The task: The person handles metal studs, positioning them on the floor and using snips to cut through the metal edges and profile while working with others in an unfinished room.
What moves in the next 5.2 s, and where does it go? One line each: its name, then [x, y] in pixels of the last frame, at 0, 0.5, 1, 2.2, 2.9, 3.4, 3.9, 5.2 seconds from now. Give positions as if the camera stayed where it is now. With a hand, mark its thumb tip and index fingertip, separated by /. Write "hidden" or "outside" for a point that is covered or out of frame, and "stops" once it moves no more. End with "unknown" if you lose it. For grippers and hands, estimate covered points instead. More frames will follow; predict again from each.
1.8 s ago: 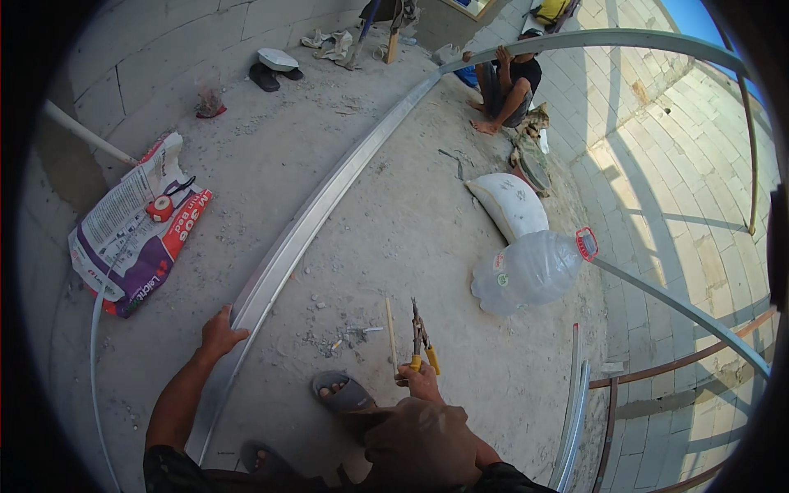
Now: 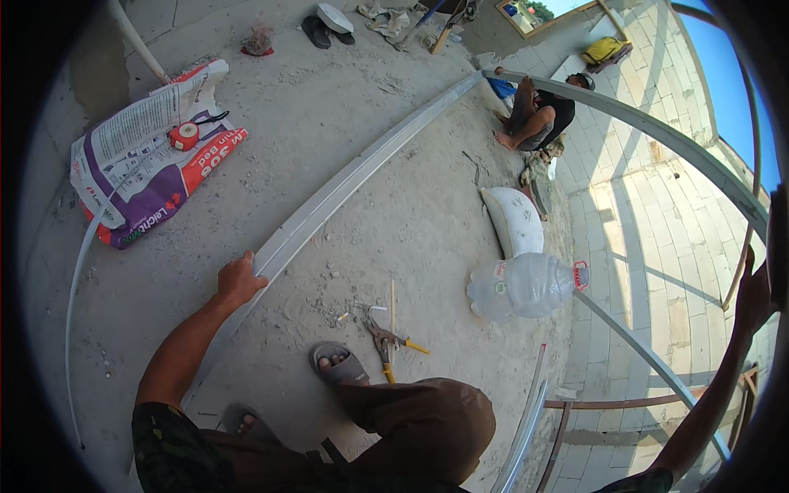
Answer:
long silver metal stud: [318, 210] [333, 204] [311, 218] stops
long silver metal stud: [684, 148] [594, 45] outside [205, 170] [268, 210] [278, 147] [300, 64] hidden
left hand: [262, 281]/[249, 260] [259, 284]/[243, 260] [156, 188]/[142, 153] [158, 450]/[166, 441] [154, 446]/[163, 431] [151, 432]/[158, 429] [155, 431]/[154, 422] [155, 421]/[161, 418]

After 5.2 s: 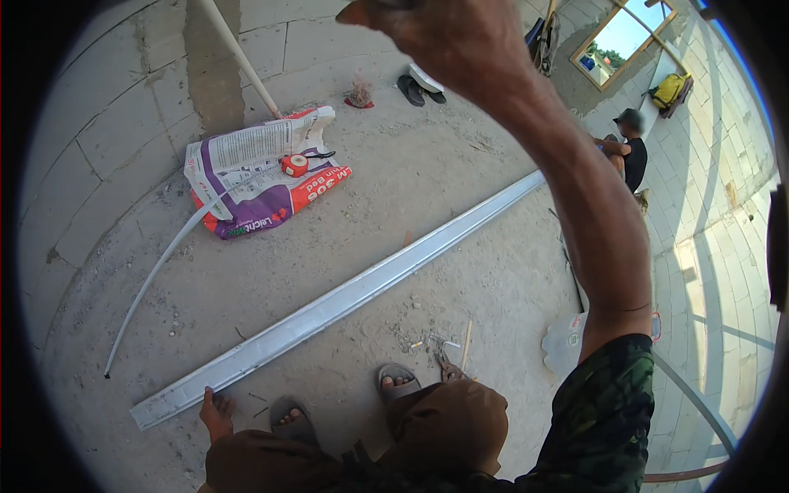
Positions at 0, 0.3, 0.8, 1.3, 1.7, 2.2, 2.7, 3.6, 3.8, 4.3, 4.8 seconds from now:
long silver metal stud: hidden [397, 261] [363, 19] [377, 170] [388, 267] [397, 277] [452, 169] outside outside outside hidden
left hand: [205, 388]/[213, 390] [201, 383]/[208, 385] [206, 391]/[210, 394] [211, 389]/[211, 395] [208, 388]/[210, 395] [223, 407]/[221, 403] unknown
right hand: [358, 17]/outside [321, 309]/[321, 305] [342, 55]/[369, 26] unknown

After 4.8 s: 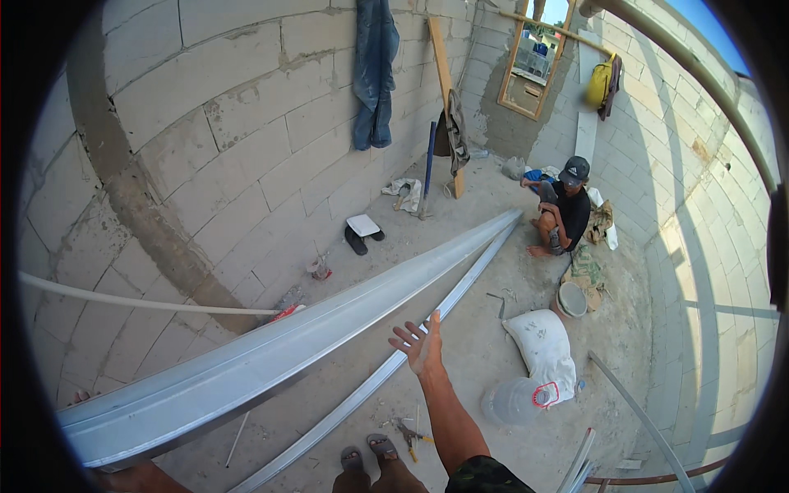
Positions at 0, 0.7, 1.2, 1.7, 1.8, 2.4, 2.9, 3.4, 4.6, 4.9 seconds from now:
yellow-handled tin snips: [409, 436] [409, 436] [409, 436] [409, 436] [409, 436] [416, 440] [446, 439] [474, 388] [521, 260] [526, 247]
long silver metal stud: [345, 314] [352, 318] [335, 335] [342, 351] [331, 361] [357, 406] [418, 364] stops
right hand: [435, 313]/[426, 322] [469, 305]/[487, 295] [399, 364]/[399, 370] [430, 439]/[435, 441] [438, 442]/[443, 443] [435, 445]/[439, 440] [457, 461]/[463, 460] [475, 415]/[481, 419] [526, 262]/[524, 268] [533, 250]/[529, 256]

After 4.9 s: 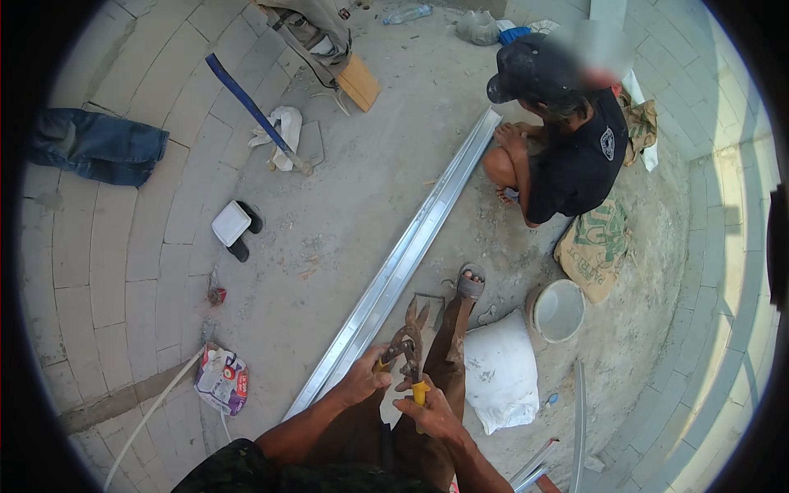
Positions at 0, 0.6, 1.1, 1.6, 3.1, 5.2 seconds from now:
yellow-handled tin snips: [411, 349] [494, 268] [512, 210] [537, 176] [552, 124] [522, 123]
long silver metal stud: [374, 296] [374, 296] [374, 296] [374, 296] [374, 296] [430, 156]
left hand: [390, 378]/[393, 354] [518, 268]/[499, 264] [536, 197]/[523, 198] [508, 162]/[498, 176] [499, 159]/[477, 138] [475, 136]/[465, 132]
right hand: [397, 403]/[404, 386] [507, 308]/[501, 279] [524, 235]/[517, 220] [545, 199]/[536, 206] [559, 139]/[559, 144] [529, 135]/[528, 137]

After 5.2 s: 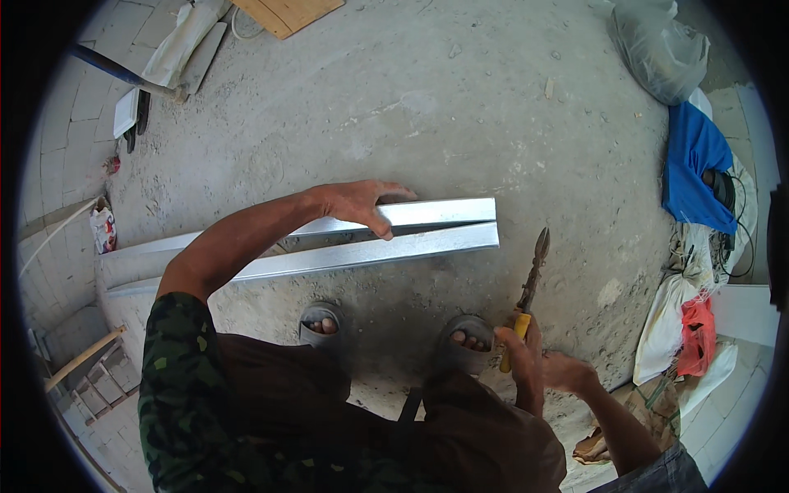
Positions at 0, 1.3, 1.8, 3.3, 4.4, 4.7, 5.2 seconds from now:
yellow-handled tin snips: [529, 293] [538, 287] [559, 309] [568, 269] hidden hidden hidden
long silver metal stud: [222, 234] [232, 237] [230, 251] [226, 252] [190, 242] stops
long silver metal stud: [244, 271] [244, 271] [244, 271] [244, 271] [203, 281] [200, 293] [210, 312]
left hand: [386, 241]/[411, 197] [323, 240]/[315, 264] [328, 258]/[319, 279] [338, 257]/[327, 279] [229, 266]/[235, 284] [230, 283]/[229, 284] [239, 302]/[236, 303]
right hand: [500, 332]/[508, 317] [510, 327]/[525, 311] [553, 372]/[573, 338] [596, 310]/[617, 275] [603, 301]/[613, 266] [592, 303]/[594, 265] [607, 308]/[614, 279]

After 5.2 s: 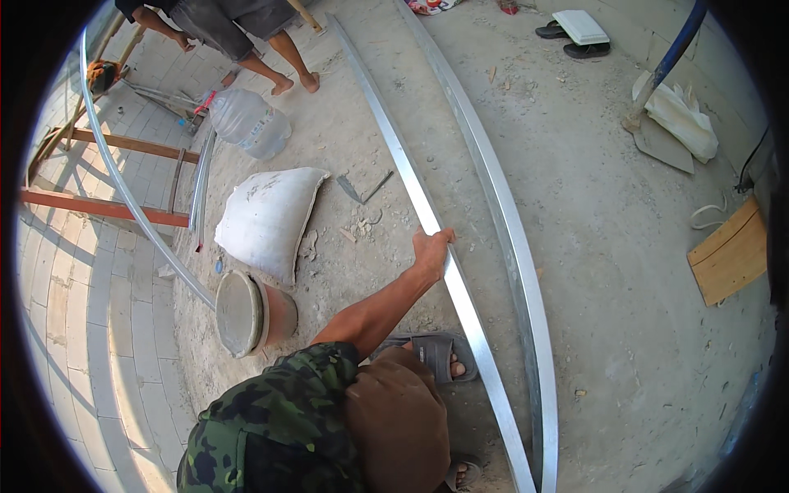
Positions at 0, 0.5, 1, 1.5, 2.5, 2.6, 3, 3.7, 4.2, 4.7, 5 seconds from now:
long silver metal stud: [472, 126] [472, 126] [472, 126] [468, 121] [481, 111] [472, 108] [472, 113] [509, 111] [534, 134] [519, 137] [513, 141]
left hand: [451, 236]/[443, 225] [442, 223]/[435, 222] [443, 221]/[420, 215] [516, 160]/[481, 161] [519, 157]/[502, 146] [512, 156]/[495, 145] [517, 149]/[508, 156] [551, 164]/[529, 151] [581, 205]/[547, 182] [569, 191]/[556, 189] [562, 190]/[547, 188]

